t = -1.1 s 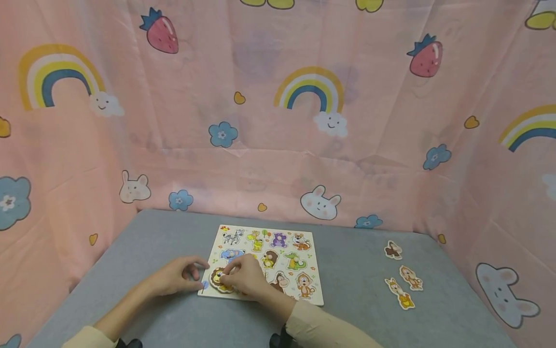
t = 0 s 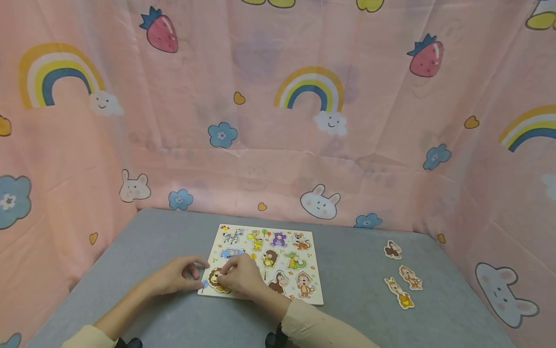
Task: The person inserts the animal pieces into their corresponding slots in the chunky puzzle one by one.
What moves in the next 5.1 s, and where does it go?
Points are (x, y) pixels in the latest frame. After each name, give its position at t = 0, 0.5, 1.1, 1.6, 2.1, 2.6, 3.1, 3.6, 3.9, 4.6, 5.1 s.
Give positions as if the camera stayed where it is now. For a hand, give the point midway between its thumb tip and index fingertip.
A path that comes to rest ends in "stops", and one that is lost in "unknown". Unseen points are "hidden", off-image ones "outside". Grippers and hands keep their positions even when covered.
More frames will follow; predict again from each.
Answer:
right hand: (229, 278) (230, 277) (230, 275) (240, 268) (272, 268) (312, 261) (340, 262) (357, 271) (371, 272) (403, 283) (409, 291)

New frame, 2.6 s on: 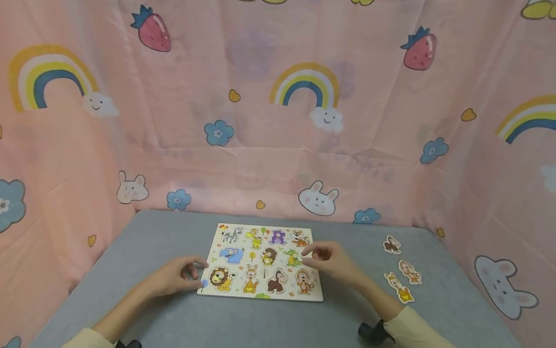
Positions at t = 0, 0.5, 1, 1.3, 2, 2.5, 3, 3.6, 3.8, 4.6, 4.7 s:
yellow kangaroo puzzle piece: (399, 288) (399, 288) (399, 288) (399, 288) (399, 288) (399, 288) (396, 287) (396, 287) (394, 284) (354, 274) (351, 274)
right hand: (311, 258) (339, 259) (356, 267) (370, 268) (402, 279) (409, 286) (405, 284) (404, 283) (400, 280) (362, 270) (360, 269)

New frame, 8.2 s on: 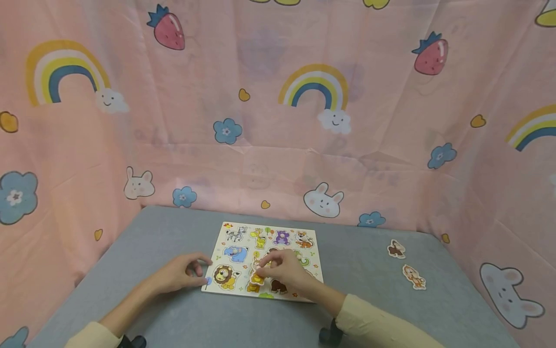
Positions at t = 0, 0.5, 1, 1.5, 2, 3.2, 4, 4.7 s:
right hand: (266, 268) (264, 272) (264, 274) (263, 275) (262, 276) (278, 269) (323, 264) (372, 257)

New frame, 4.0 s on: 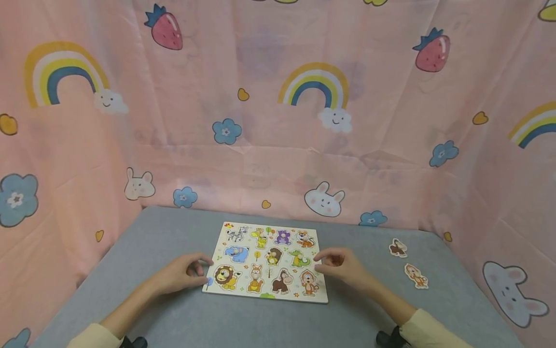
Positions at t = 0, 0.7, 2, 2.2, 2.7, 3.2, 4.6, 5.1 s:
right hand: (324, 263) (374, 256) (412, 244) (411, 244) (411, 243) (409, 246) (407, 245) (398, 242)

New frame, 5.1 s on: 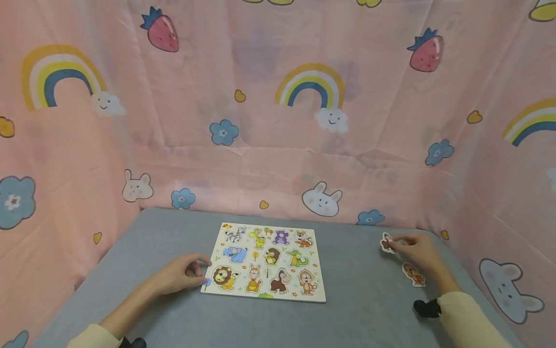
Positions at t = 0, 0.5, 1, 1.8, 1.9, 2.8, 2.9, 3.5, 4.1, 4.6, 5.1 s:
dark brown gorilla puzzle piece: (388, 244) (377, 244) (359, 242) (336, 252) (334, 255) (307, 273) (305, 275) (293, 278) (283, 280) (278, 282) (279, 282)
right hand: (395, 241) (384, 241) (367, 241) (344, 251) (341, 253) (316, 269) (314, 270) (303, 274) (294, 277) (289, 280) (289, 279)

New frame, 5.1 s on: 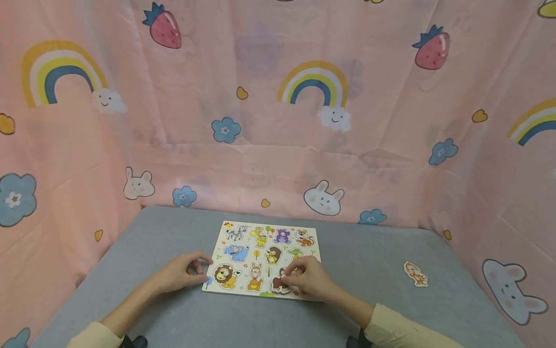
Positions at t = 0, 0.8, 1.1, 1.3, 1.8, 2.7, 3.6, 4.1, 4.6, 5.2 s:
right hand: (290, 278) (290, 279) (291, 279) (291, 279) (291, 280) (292, 276) (344, 266) (373, 265) (411, 263) (431, 268)

